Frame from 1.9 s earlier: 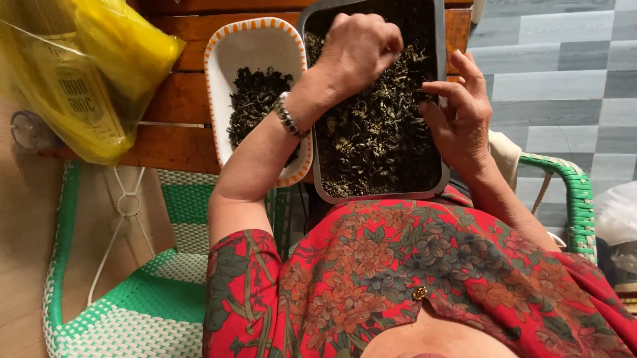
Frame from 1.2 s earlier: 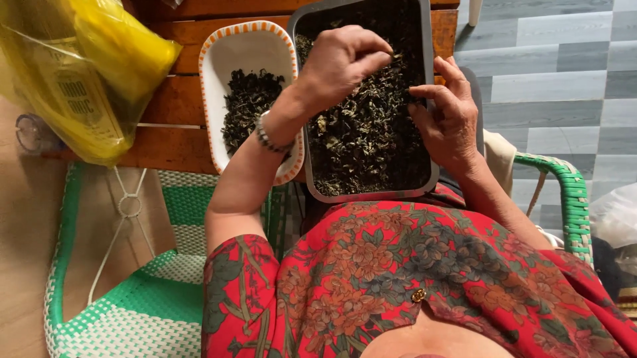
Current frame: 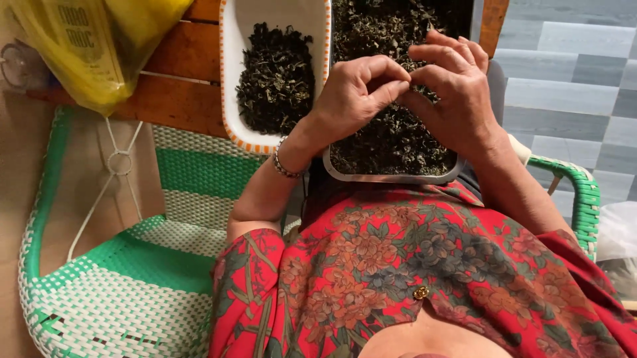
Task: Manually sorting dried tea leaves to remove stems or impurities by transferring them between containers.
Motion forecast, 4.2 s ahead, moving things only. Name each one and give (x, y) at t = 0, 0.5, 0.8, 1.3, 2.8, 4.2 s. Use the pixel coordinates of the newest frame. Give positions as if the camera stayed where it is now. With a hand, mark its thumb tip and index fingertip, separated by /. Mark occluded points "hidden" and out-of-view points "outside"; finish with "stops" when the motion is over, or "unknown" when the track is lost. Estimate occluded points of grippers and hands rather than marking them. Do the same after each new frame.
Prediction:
small bunch of dried tea leaves: (409, 83) (360, 51) (359, 54) (360, 57) (353, 56) (376, 77)
left hand: (409, 84)/(409, 84) (351, 51)/(358, 52) (353, 55)/(358, 46) (358, 59)/(366, 45) (352, 56)/(359, 47) (374, 76)/(366, 78)
right hand: (398, 88)/(409, 82) (431, 66)/(432, 63) (398, 90)/(408, 75) (406, 92)/(415, 81) (414, 74)/(411, 61) (409, 80)/(407, 78)

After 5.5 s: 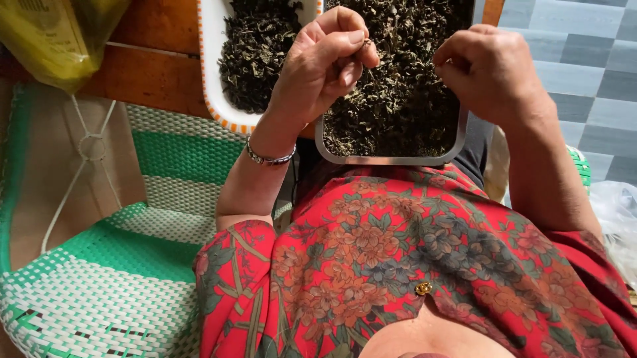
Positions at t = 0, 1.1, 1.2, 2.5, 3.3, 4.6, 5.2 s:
small bunch of dried tea leaves: (366, 43) (355, 41) (353, 41) (355, 35) (365, 44) (383, 63) (396, 64)
left hand: (361, 36)/(357, 38) (351, 29)/(373, 23) (351, 28)/(371, 26) (359, 32)/(370, 26) (362, 40)/(373, 28) (385, 71)/(366, 66) (393, 68)/(380, 68)
right hand: (442, 66)/(438, 60) (434, 71)/(436, 65) (435, 69)/(437, 63) (402, 68)/(400, 60) (371, 75)/(376, 60) (416, 61)/(411, 52) (413, 62)/(405, 59)

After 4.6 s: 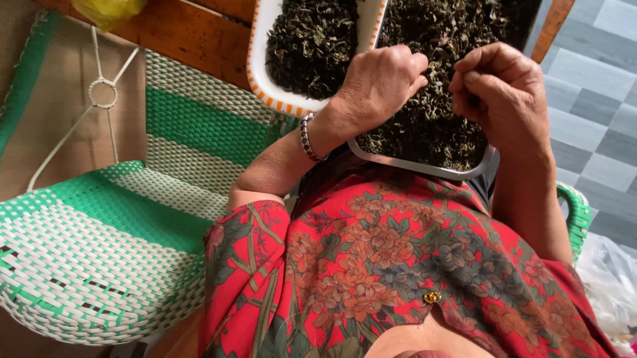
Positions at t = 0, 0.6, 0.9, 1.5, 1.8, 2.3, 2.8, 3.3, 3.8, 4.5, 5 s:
small bunch of dried tea leaves: (426, 75) (445, 79) (453, 74) (460, 84) (459, 79) (465, 80) (457, 80) (427, 58) (422, 61) (410, 46) (406, 48)
left hand: (425, 83)/(409, 74) (441, 82)/(428, 78) (452, 74)/(443, 71) (456, 80)/(448, 83) (452, 87)/(459, 71) (465, 86)/(463, 79) (459, 73)/(448, 77) (434, 36)/(426, 51) (431, 41)/(437, 50) (421, 24)/(429, 28) (422, 21)/(429, 25)
right hand: (466, 79)/(463, 70) (464, 80)/(456, 75) (458, 84)/(447, 77) (470, 79)/(458, 95) (482, 73)/(461, 91) (469, 81)/(455, 101) (462, 87)/(447, 104) (477, 95)/(482, 92) (494, 93)/(500, 77) (482, 58)/(476, 55) (437, 80)/(451, 70)

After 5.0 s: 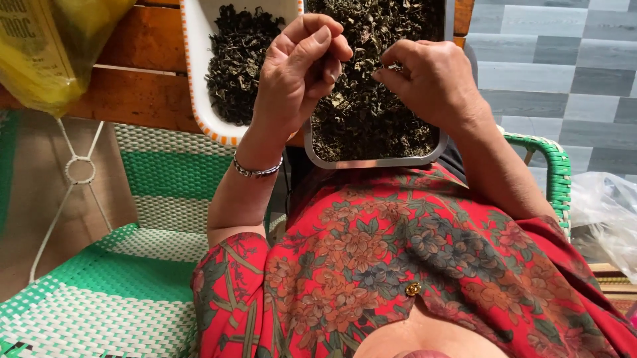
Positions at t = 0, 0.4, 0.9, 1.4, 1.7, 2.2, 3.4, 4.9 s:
small bunch of dried tea leaves: (322, 60) (317, 57) (314, 53) (317, 55) (318, 56) (321, 57) (314, 55) (241, 29)
left hand: (327, 33)/(335, 34) (321, 31)/(330, 32) (318, 27)/(327, 28) (322, 28)/(331, 30) (322, 29)/(331, 29) (326, 34)/(334, 33) (316, 28)/(327, 30) (267, 23)/(261, 1)
right hand: (376, 75)/(386, 62) (382, 64)/(378, 46) (375, 63)/(374, 50) (407, 26)/(396, 30) (408, 40)/(405, 44) (389, 60)/(386, 54) (389, 55)/(384, 51) (311, 4)/outside

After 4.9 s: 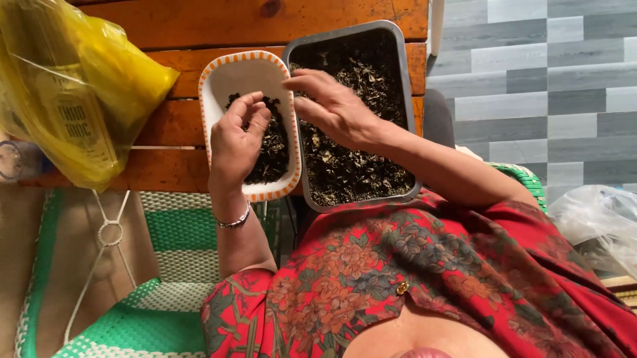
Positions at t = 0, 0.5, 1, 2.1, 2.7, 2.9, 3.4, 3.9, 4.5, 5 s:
left hand: (268, 111)/(262, 96) (281, 177)/(283, 184) (280, 256)/(248, 262) (277, 245)/(235, 236) (274, 244)/(238, 240) (274, 244)/(240, 245) unknown
right hand: (298, 102)/(282, 85) (409, 87)/(428, 56) (405, 104)/(412, 74) (399, 112)/(403, 82) (401, 111)/(406, 83) (399, 114)/(405, 85) (398, 111)/(406, 79) (398, 109)/(407, 80) (397, 109)/(408, 81) (398, 123)/(414, 93)

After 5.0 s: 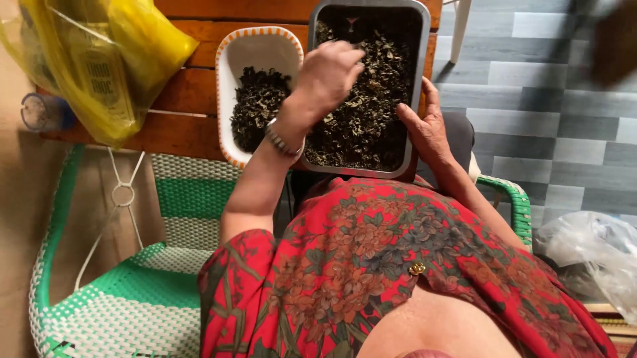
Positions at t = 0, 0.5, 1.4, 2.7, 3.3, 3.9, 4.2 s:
left hand: (362, 67)/(363, 55) (391, 67)/(395, 47) (340, 98)/(342, 76) (320, 105)/(315, 85) (372, 127)/(363, 95) (382, 81)/(389, 81) (376, 92)/(373, 88)
right hand: (403, 106)/(421, 78) (401, 101)/(410, 69) (416, 75)/(420, 68) (392, 91)/(394, 79) (383, 123)/(386, 101) (383, 128)/(387, 115) (385, 128)/(388, 115)

